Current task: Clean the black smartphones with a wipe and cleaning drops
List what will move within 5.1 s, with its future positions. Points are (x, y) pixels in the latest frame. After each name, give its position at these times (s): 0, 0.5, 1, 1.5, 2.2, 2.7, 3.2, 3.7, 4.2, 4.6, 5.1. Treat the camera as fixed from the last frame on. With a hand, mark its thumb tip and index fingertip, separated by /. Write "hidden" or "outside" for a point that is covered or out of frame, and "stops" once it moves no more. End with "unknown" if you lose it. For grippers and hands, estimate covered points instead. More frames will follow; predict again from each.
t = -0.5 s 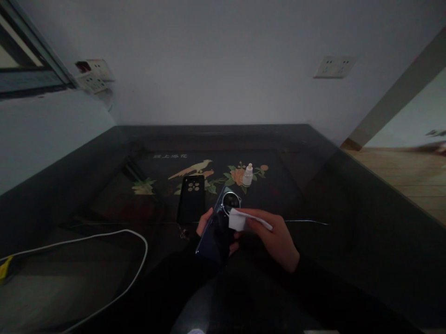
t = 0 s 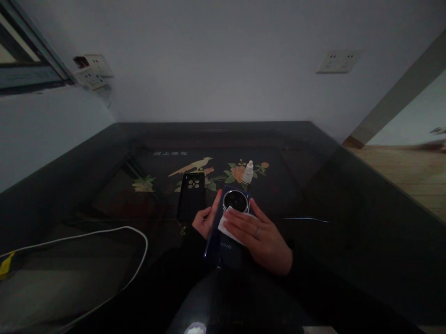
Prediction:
dark blue-black smartphone: (229, 229) (226, 225) (230, 229) (217, 216) (229, 230) (227, 229) (227, 226) (223, 223) (219, 220) (228, 228) (224, 224)
white wipe: (234, 225) (224, 231) (221, 224) (222, 241) (216, 241) (218, 235) (214, 251) (229, 239) (226, 245) (226, 233) (234, 232)
left hand: (211, 207)/(223, 193) (203, 203)/(216, 189) (208, 205)/(224, 193) (196, 198)/(209, 184) (206, 202)/(224, 195) (203, 202)/(220, 191) (202, 198)/(221, 190) unknown
right hand: (243, 235)/(224, 225) (224, 294)/(212, 235) (215, 294)/(210, 226) (225, 299)/(210, 244) (217, 312)/(203, 242) (219, 298)/(205, 240) (215, 314)/(199, 254) (233, 291)/(218, 242) (232, 295)/(214, 252) (226, 277)/(213, 233) (237, 273)/(221, 231)

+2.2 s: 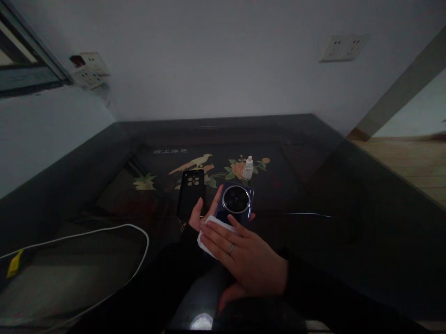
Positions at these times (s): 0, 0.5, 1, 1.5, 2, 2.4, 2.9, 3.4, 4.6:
dark blue-black smartphone: (229, 225) (227, 225) (227, 222) (223, 219) (218, 216) (228, 224) (224, 220) (219, 220) (230, 232)
white wipe: (216, 237) (218, 231) (213, 247) (228, 235) (226, 241) (226, 229) (233, 227) (246, 216) (253, 198)
right hand: (217, 307)/(203, 238) (219, 293)/(205, 236) (215, 309)/(199, 250) (232, 287)/(217, 238) (232, 290)/(214, 248) (225, 273)/(213, 229) (237, 268)/(221, 227) (253, 247)/(234, 215) (261, 222)/(248, 190)

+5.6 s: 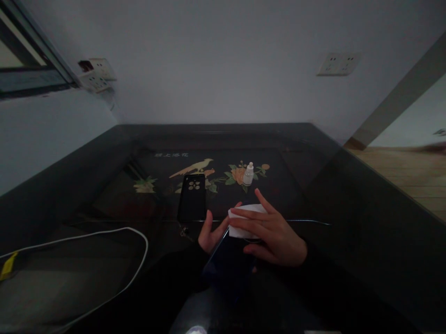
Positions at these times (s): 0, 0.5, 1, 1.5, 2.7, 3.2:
dark blue-black smartphone: (231, 248) (222, 225) (228, 232) (224, 230) (224, 231) (231, 234)
white wipe: (244, 221) (244, 224) (250, 205) (246, 212) (246, 212) (234, 224)
left hand: (212, 208)/(242, 206) (193, 204)/(212, 187) (207, 212)/(222, 193) (201, 210)/(219, 192) (204, 209)/(221, 193) (210, 211)/(228, 195)
right hand: (243, 252)/(230, 223) (248, 260)/(233, 225) (250, 234)/(243, 197) (247, 249)/(232, 216) (246, 240)/(234, 214) (230, 259)/(221, 224)

